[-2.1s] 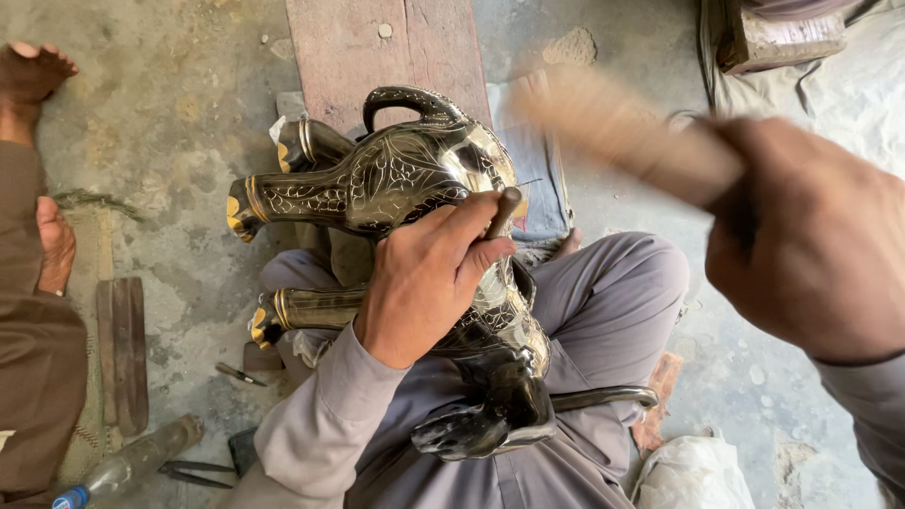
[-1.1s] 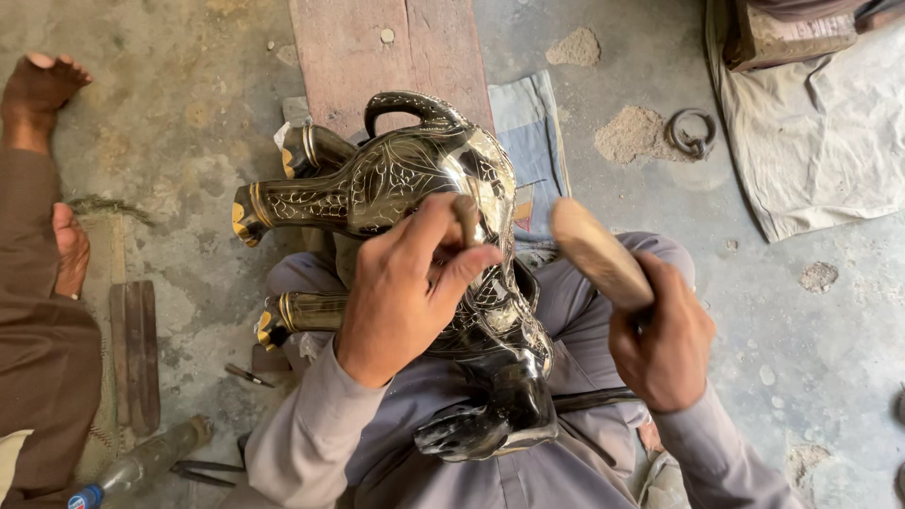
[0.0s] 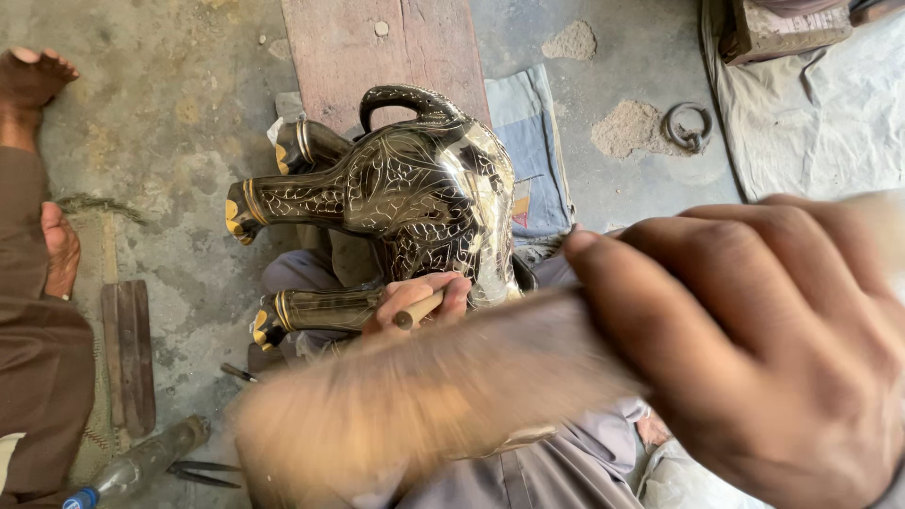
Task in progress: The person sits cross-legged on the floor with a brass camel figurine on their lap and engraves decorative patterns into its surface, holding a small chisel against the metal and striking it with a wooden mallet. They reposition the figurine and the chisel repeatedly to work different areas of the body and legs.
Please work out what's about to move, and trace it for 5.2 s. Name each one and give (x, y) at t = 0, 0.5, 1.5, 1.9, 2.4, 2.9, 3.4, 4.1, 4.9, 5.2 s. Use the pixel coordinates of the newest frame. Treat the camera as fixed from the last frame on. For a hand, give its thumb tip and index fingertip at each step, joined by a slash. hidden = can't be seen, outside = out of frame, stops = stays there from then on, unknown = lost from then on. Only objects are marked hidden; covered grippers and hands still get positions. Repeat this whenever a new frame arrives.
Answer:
wooden mallet stick: (566, 353) (624, 235) (680, 300) (667, 256) (664, 210) (623, 226) (572, 345) (708, 228) (626, 373) (695, 334)
small metal chisel: (427, 307) hidden hidden (388, 255) (480, 244) (449, 281) (427, 309) (521, 250) (551, 226) (405, 148)
left hand: (460, 286)/(442, 269) (473, 275)/(457, 253) (454, 225)/(454, 207) (417, 257)/(376, 216) (499, 265)/(481, 209) (470, 276)/(451, 259) (451, 303)/(427, 285) (512, 274)/(527, 221) (537, 248)/(564, 222) (439, 175)/(410, 135)
right hand: (624, 295)/(586, 232) (723, 256)/(663, 172) (648, 331)/(671, 302) (643, 286)/(667, 241) (690, 214)/(665, 178) (701, 228)/(655, 153) (610, 304)/(584, 208) (732, 274)/(741, 214) (606, 409)/(629, 370) (656, 370)/(689, 341)

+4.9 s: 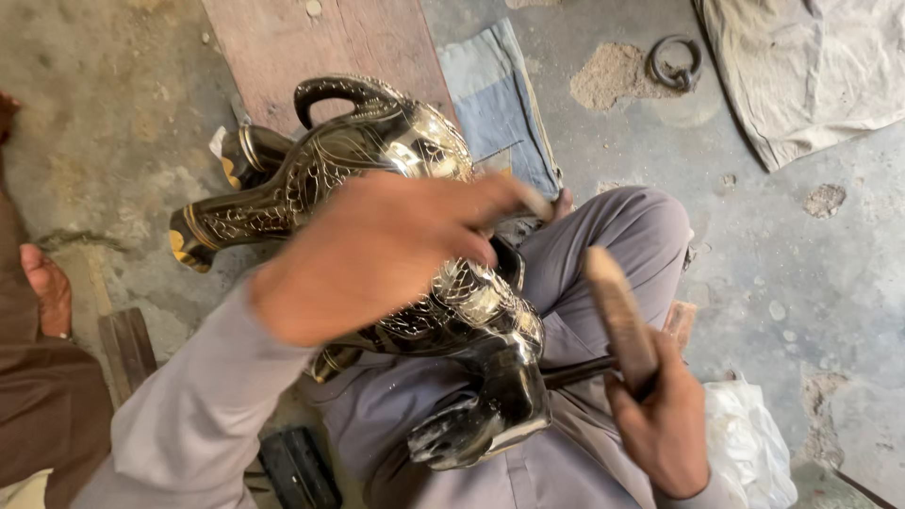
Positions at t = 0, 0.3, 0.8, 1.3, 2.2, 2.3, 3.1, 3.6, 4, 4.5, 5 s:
wooden mallet stick: (631, 339) (699, 291) (700, 248) outside (673, 48) (673, 71) (645, 86) (506, 214) (562, 201) outside (662, 116)
small metal chisel: (516, 209) (343, 147) (399, 102) (425, 101) (478, 105) (495, 107) (416, 161) (425, 155) (434, 150) (444, 143) (508, 121)
left hand: (502, 236)/(531, 203) (386, 171)/(348, 130) (439, 120)/(384, 55) (455, 130)/(411, 55) (495, 144)/(476, 86) (502, 148)/(497, 84) (449, 166)/(409, 127) (418, 210)/(399, 211) (429, 204)/(409, 192) (474, 164)/(440, 126) (510, 160)/(498, 117)
right hand: (613, 378)/(634, 336) (661, 332)/(694, 298) (664, 292)/(693, 250) (670, 3)/outside (688, 85)/(657, 29) (678, 131)/(664, 62) (628, 75)/(601, 56) (574, 177)/(536, 89) (634, 158)/(595, 70) (717, 37)/outside (702, 141)/(675, 88)

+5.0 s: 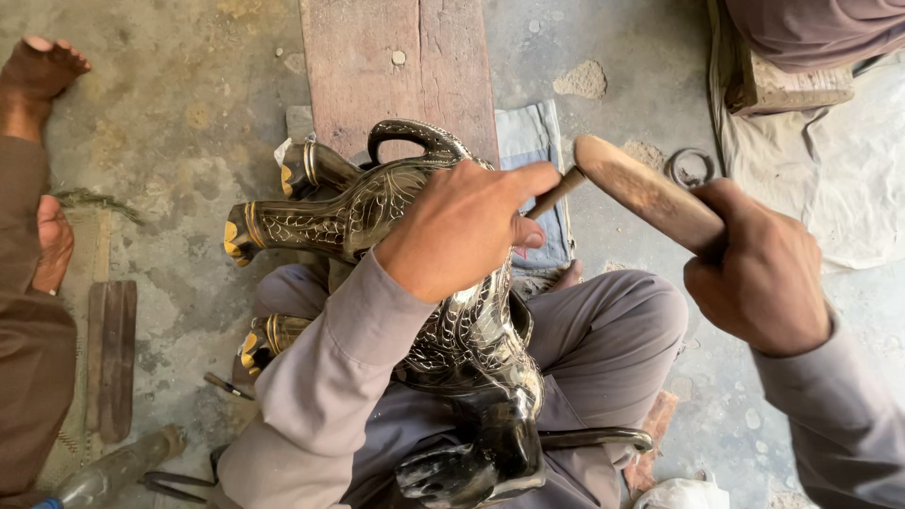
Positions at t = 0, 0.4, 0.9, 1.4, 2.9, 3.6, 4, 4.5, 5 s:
wooden mallet stick: (682, 219) (640, 207) (665, 120) (622, 227) (688, 286) (640, 160) (623, 210) (769, 151) (654, 316)
small metal chisel: (553, 195) (464, 191) (446, 240) hidden (567, 247) (468, 234) (493, 228) (525, 221) (560, 263)
left hand: (547, 229)/(545, 189) (504, 215)/(478, 183) (479, 250)/(454, 234) (422, 253)/(426, 233) (541, 242)/(566, 235) (488, 251)/(464, 218) (485, 254)/(461, 239) (533, 251)/(527, 202) (541, 266)/(551, 256)
right hand: (713, 249)/(697, 199) (651, 243)/(655, 204) (681, 155)/(662, 128) (677, 215)/(658, 158) (665, 317)/(689, 285) (681, 185)/(657, 157) (710, 223)/(684, 130) (725, 224)/(735, 151) (650, 352)/(666, 305)

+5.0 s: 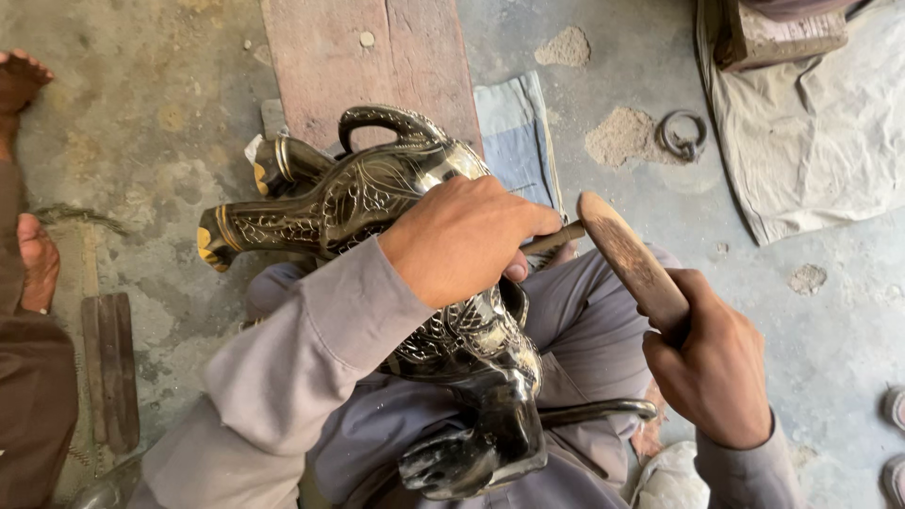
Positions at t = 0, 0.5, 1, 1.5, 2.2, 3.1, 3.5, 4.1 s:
wooden mallet stick: (651, 286) (657, 352) (669, 375) (663, 352) (710, 308) (617, 395) (671, 355) (663, 315)
small metal chisel: (550, 240) (465, 290) (552, 301) (566, 310) (460, 318) (455, 358) (473, 351) (499, 339)
left hand: (530, 244)/(540, 233) (497, 317)/(478, 277) (555, 331)/(556, 285) (548, 328)/(564, 297) (487, 335)/(470, 306) (487, 383)/(470, 357) (488, 370)/(487, 341) (518, 353)/(507, 322)
right hand: (649, 323)/(662, 274) (626, 385)/(656, 366) (638, 389)/(665, 374) (655, 380)/(682, 345) (686, 341)/(711, 301) (619, 358)/(650, 309) (663, 344)/(671, 308) (686, 320)/(686, 285)

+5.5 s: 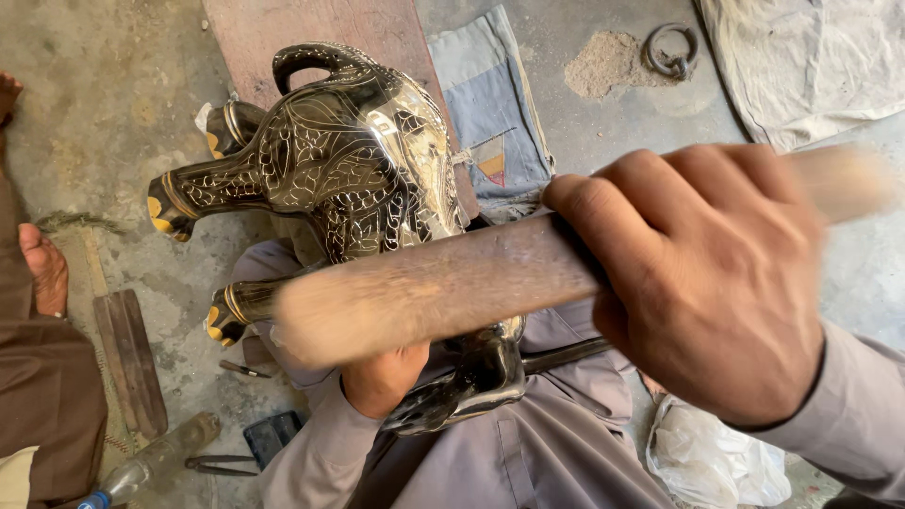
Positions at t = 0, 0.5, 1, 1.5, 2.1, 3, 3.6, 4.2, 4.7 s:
wooden mallet stick: (559, 262) (546, 297) (668, 280) (615, 296) (635, 257) (642, 296) (581, 326) (665, 300) (654, 269)
left hand: (438, 302)/(419, 283) (457, 318)/(442, 296) (466, 332)/(456, 304) (430, 325)/(397, 289) (446, 321)/(430, 292) (474, 329)/(458, 310) (471, 325)/(454, 315) (467, 335)/(452, 308) (457, 314)/(441, 275)
right hand: (607, 238)/(585, 202) (554, 261)/(537, 226) (557, 281)/(526, 255) (624, 261)/(621, 227) (582, 258)/(577, 214) (564, 286)/(534, 247) (541, 291)/(525, 276) (597, 273)/(598, 253) (641, 252)/(668, 208)

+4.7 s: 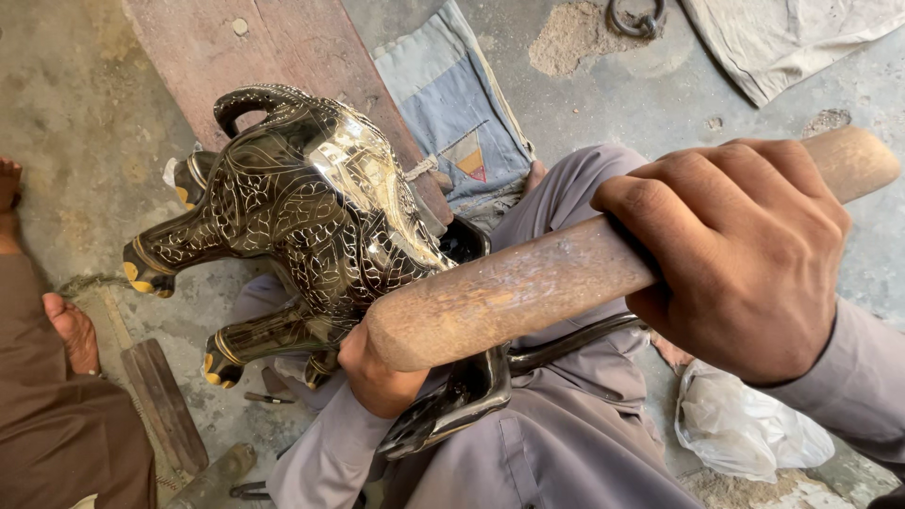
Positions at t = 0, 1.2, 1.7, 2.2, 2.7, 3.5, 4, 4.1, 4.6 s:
wooden mallet stick: (615, 257) (583, 245) (645, 223) (568, 234) (572, 268) (676, 270) (635, 287) (633, 283) (590, 248)
small metal chisel: hidden hidden (418, 304) hidden hidden (507, 260) (474, 259) (435, 271) hidden
left hand: (447, 322)/(421, 288) (459, 311)/(447, 287) (449, 305)/(418, 282) (442, 313)/(436, 289) (445, 323)/(436, 299) (496, 292)/(499, 257) (485, 291)/(479, 251) (464, 291)/(440, 261) (430, 311)/(417, 296)
right hand: (603, 240)/(616, 194) (606, 225)/(587, 198) (670, 223)/(649, 181) (613, 217)/(583, 183) (557, 226)/(556, 194) (662, 307)/(668, 268) (627, 330)/(641, 285) (628, 315)/(643, 270) (621, 265)/(615, 202)

